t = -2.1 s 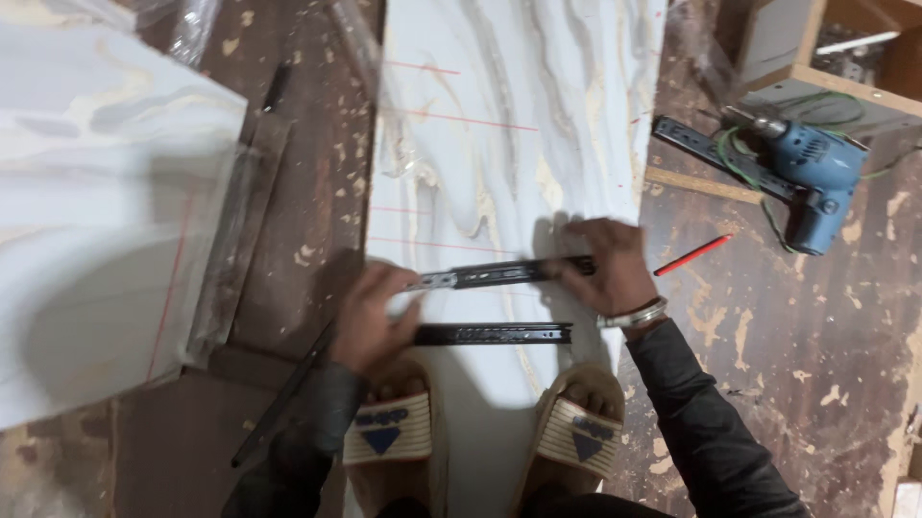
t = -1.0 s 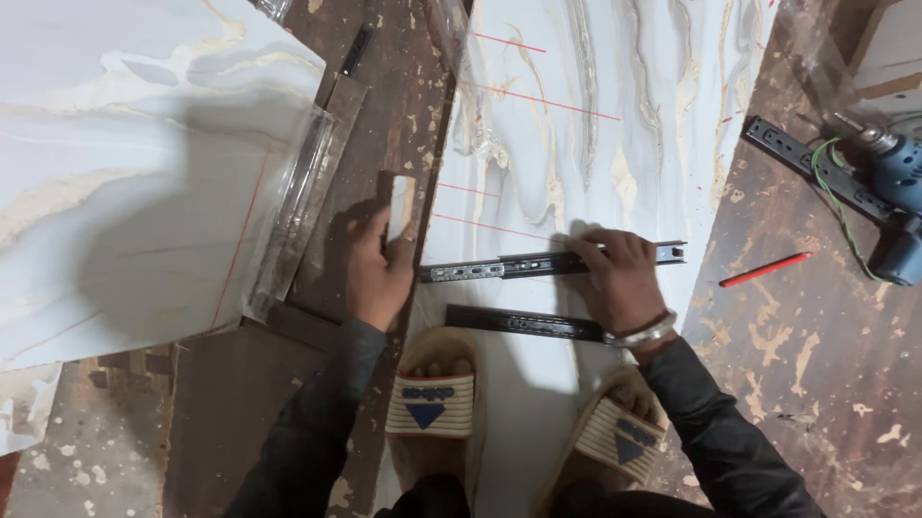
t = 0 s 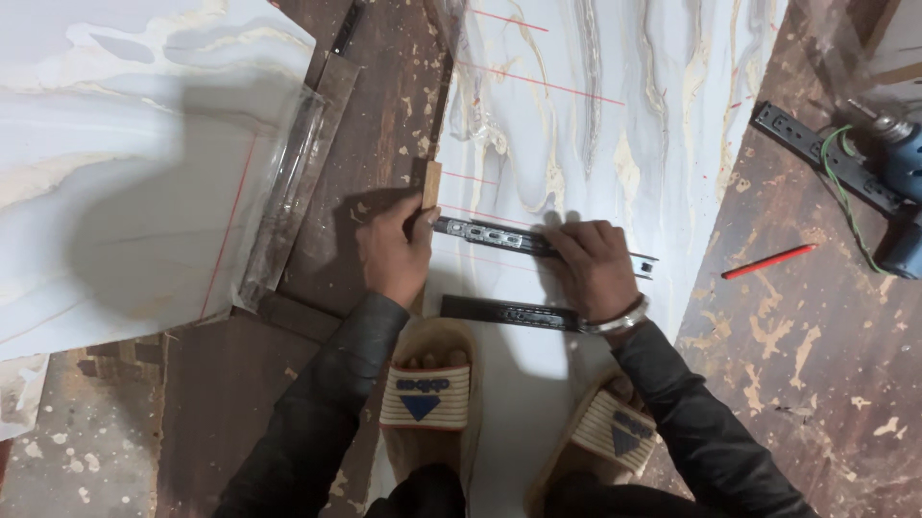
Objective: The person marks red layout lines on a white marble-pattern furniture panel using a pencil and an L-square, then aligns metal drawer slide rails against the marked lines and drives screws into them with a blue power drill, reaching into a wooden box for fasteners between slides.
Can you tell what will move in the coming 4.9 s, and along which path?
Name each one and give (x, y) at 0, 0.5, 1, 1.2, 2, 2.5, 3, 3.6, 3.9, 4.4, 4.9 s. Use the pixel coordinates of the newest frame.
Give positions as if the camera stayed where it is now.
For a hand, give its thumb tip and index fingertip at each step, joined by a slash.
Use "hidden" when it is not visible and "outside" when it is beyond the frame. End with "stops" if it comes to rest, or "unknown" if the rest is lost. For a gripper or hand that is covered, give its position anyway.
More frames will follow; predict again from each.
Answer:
black metal drawer slide with silver bearing strip: (542, 245) (530, 244) (527, 246) stops
right hand: (549, 256)/(548, 229) (550, 272)/(564, 225) (593, 278)/(606, 247) stops

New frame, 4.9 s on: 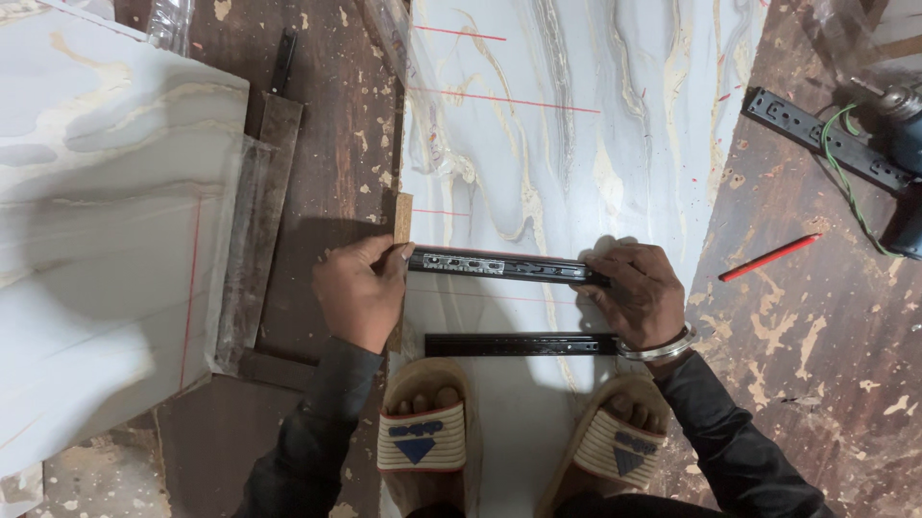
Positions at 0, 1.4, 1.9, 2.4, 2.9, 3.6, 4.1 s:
black metal drawer slide with silver bearing strip: (507, 266) (505, 264) (491, 261) (482, 263) stops
short white-laminated wooden strip: (401, 266) (322, 258) stops
left hand: (407, 246)/(396, 236) (437, 267)/(425, 251) (482, 279)/(491, 265) (517, 287)/(509, 264) (525, 281)/(534, 272) stops

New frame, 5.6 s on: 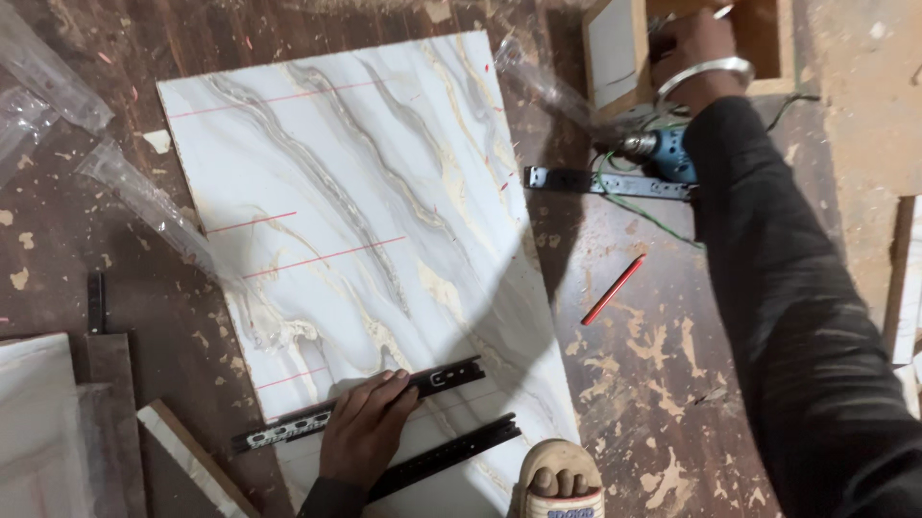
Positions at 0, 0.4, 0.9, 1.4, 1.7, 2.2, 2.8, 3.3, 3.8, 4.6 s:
right hand: (657, 53)/(650, 36) (665, 50)/(659, 41) (724, 60)/(712, 59) (585, 138)/(591, 128) (589, 137)/(590, 128) (591, 138)/(596, 134) (591, 150)/(603, 126) (672, 197)/(695, 183) (669, 24)/(660, 7) (658, 55)/(652, 36)

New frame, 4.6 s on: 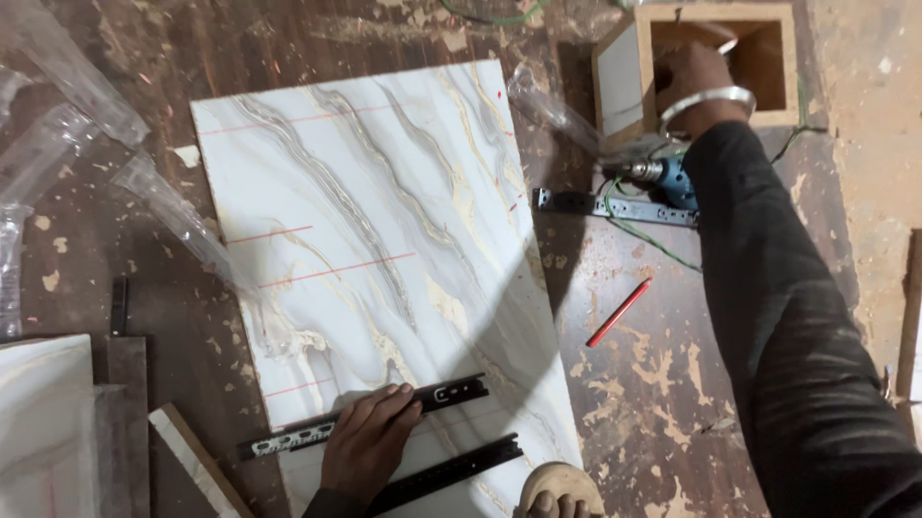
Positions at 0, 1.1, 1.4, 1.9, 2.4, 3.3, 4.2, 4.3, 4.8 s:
blue corded power drill: (677, 178) (677, 178) (677, 178) (677, 178) (677, 178) (677, 178) (709, 186) (710, 188) (703, 194)
right hand: (667, 88)/(661, 70) (667, 93)/(659, 75) (666, 85)/(663, 79) (644, 94)/(647, 85) (600, 170)/(582, 150) (604, 170)/(583, 144) (699, 225)/(755, 198) (703, 226)/(743, 201) (718, 223)/(720, 204)

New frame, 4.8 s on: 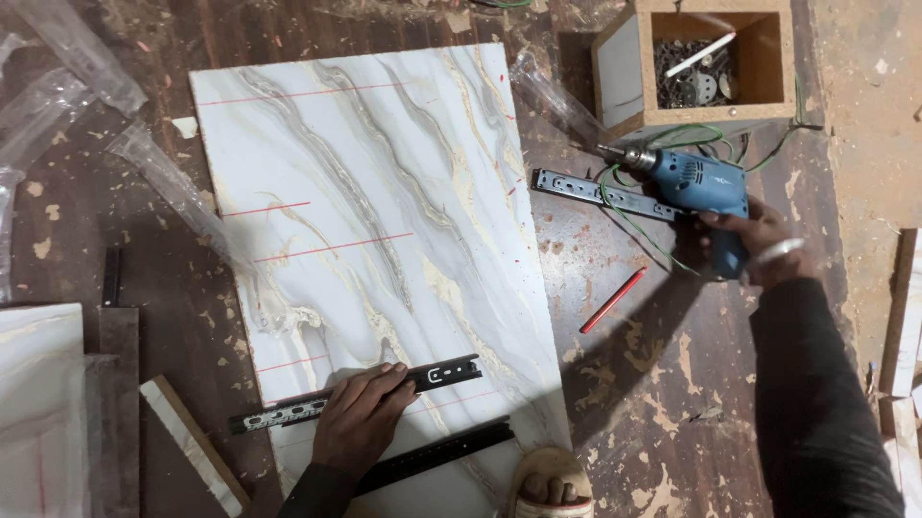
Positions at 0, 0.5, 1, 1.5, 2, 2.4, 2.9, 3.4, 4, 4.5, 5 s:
blue corded power drill: (700, 183) (657, 315) (609, 445) (597, 446) (584, 444) (572, 448) (550, 451) (553, 449) (558, 444) (546, 453) (524, 475)
right hand: (713, 218)/(716, 199) (697, 346)/(690, 307) (666, 459)/(678, 394) (654, 462)/(673, 401) (647, 459)/(667, 391) (641, 462)/(662, 388) (652, 474)/(653, 381) (649, 470)/(656, 380) (654, 464)/(660, 374) (651, 470)/(634, 403) outside/(548, 485)

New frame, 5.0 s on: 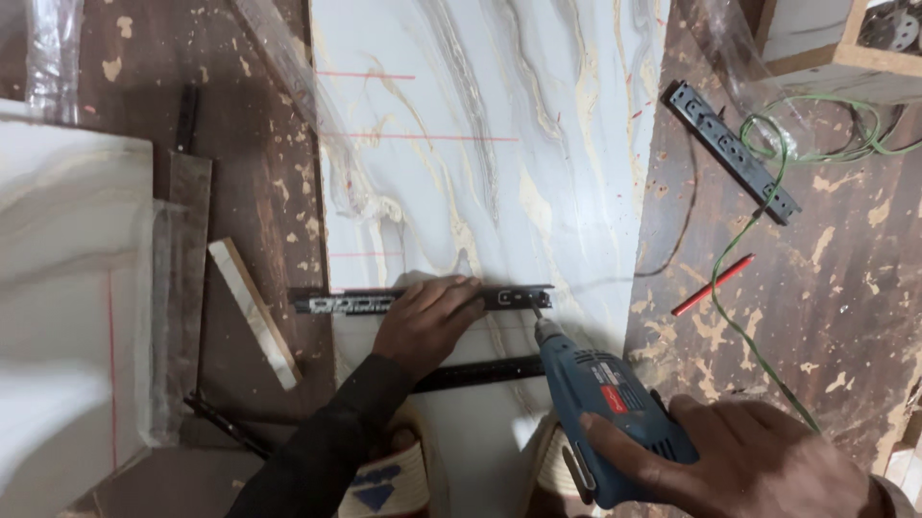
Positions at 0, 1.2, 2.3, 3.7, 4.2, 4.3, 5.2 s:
black metal drawer slide with silver bearing strip: (422, 299) (407, 281) (416, 267) stops
blue corded power drill: (612, 417) (582, 394) (701, 426) (668, 448) (696, 487) (697, 485) (680, 485)
left hand: (466, 316)/(478, 302) (456, 308)/(470, 295) (564, 240)/(569, 223) (811, 1)/(807, 1) (680, 260)/(668, 274) (672, 262)/(661, 278) (546, 219)/(534, 245)
right hand: (655, 507)/(606, 427) (642, 428)/(557, 379) (690, 462)/(749, 407) (660, 486)/(699, 447) outside/(729, 495) outside/(727, 491) outside/(717, 486)

